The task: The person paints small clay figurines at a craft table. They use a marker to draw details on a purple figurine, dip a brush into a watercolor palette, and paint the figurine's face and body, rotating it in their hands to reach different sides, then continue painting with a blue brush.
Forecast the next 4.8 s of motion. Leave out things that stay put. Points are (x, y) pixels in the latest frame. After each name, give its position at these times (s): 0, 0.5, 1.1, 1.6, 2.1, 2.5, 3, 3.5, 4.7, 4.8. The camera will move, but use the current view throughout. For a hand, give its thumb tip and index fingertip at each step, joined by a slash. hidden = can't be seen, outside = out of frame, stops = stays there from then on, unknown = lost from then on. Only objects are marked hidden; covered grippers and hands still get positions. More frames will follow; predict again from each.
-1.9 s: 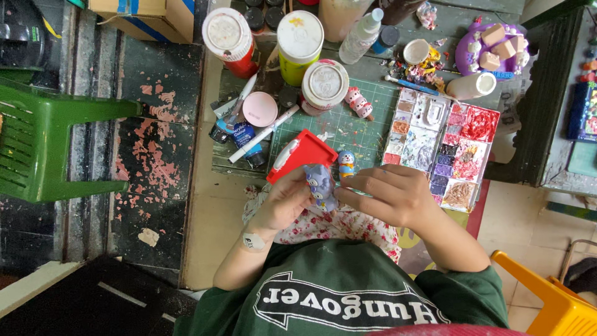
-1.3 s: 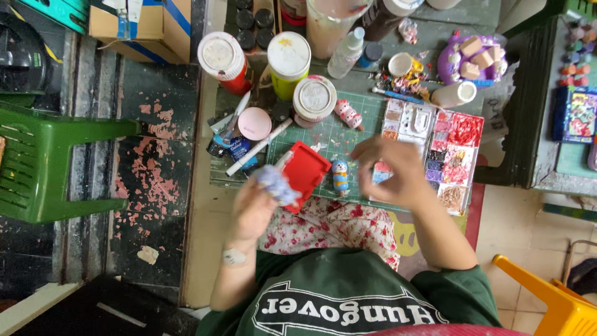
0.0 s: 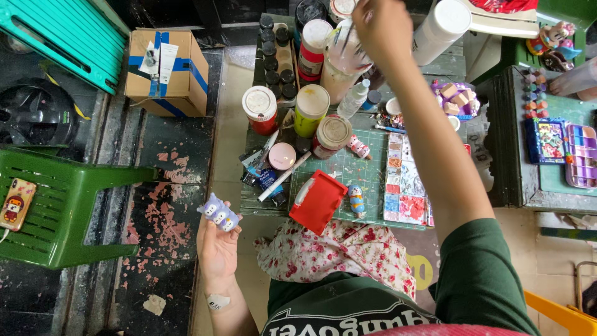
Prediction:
purple clay figurine: (220, 213) (227, 209) (237, 209) (246, 206) (247, 205) (261, 192) (296, 192) (306, 196) (248, 200) (249, 204)
thin blue paintbrush: hidden hidden hidden (374, 1) (376, 9) (400, 54) (405, 73) (415, 132) (473, 238) (467, 235)
left hand: (209, 222)/(214, 201) (218, 219)/(221, 197) (230, 218)/(232, 197) (238, 214)/(243, 197) (239, 213)/(244, 194) (253, 201)/(259, 181) (289, 202)/(292, 180) (297, 206)/(296, 178) (228, 208)/(258, 194) (229, 210)/(256, 196)

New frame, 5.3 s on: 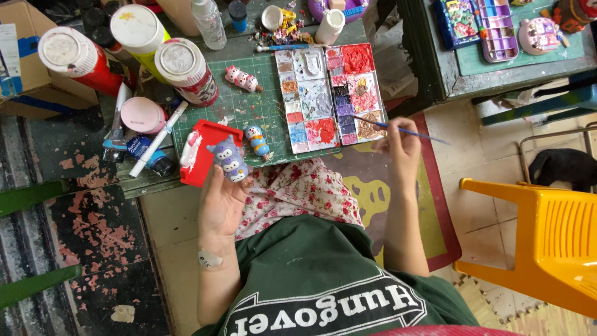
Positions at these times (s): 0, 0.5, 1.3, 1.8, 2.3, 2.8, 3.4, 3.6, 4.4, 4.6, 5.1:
purple clay figurine: (229, 160) (234, 163) (230, 165) (231, 164) (228, 164) (231, 162) (240, 159) (243, 161) (246, 158) (258, 158) (284, 174)
thin blue paintbrush: (401, 130) (364, 126) (368, 98) (369, 96) (369, 99) (372, 97) (372, 92) (365, 87) (370, 97) (399, 102) (374, 157)
left hand: (216, 167)/(229, 151) (222, 170)/(231, 152) (217, 172)/(224, 154) (218, 170)/(226, 152) (214, 171)/(224, 152) (218, 169)/(228, 152) (226, 165)/(238, 152) (229, 167)/(238, 156) (232, 164)/(242, 154) (244, 165)/(253, 153) (270, 176)/(284, 164)
right hand: (391, 123)/(391, 123) (344, 114)/(346, 111) (355, 94)/(356, 96) (356, 92)/(356, 94) (357, 97)/(355, 98) (358, 95)/(356, 97) (362, 87)/(360, 91) (355, 84)/(356, 88) (359, 97)/(362, 93) (377, 98)/(375, 97) (359, 157)/(353, 157)

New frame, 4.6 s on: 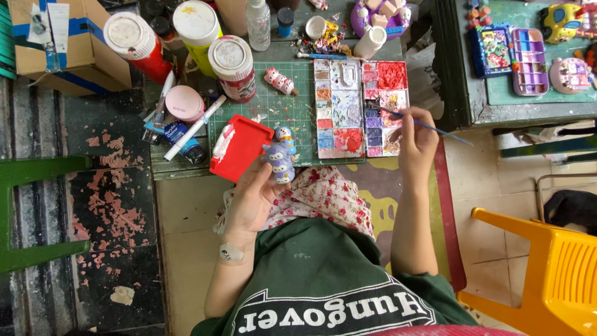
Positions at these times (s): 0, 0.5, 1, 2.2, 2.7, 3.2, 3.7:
purple clay figurine: (279, 161) (303, 180) (307, 184) (306, 186) (307, 185) (307, 186) (308, 191)
thin blue paintbrush: (422, 124) (394, 174) (390, 172) (390, 177) (394, 182) (394, 181) (390, 178)
left hand: (266, 167)/(275, 155) (289, 180)/(304, 170) (291, 184)/(306, 173) (290, 184)/(305, 174) (293, 186)/(298, 175) (295, 188)/(298, 176) (296, 189)/(303, 184)
right hand: (401, 118)/(399, 117) (379, 172)/(373, 171) (371, 173)/(366, 173) (372, 176)/(367, 175) (369, 179)/(368, 177) stops

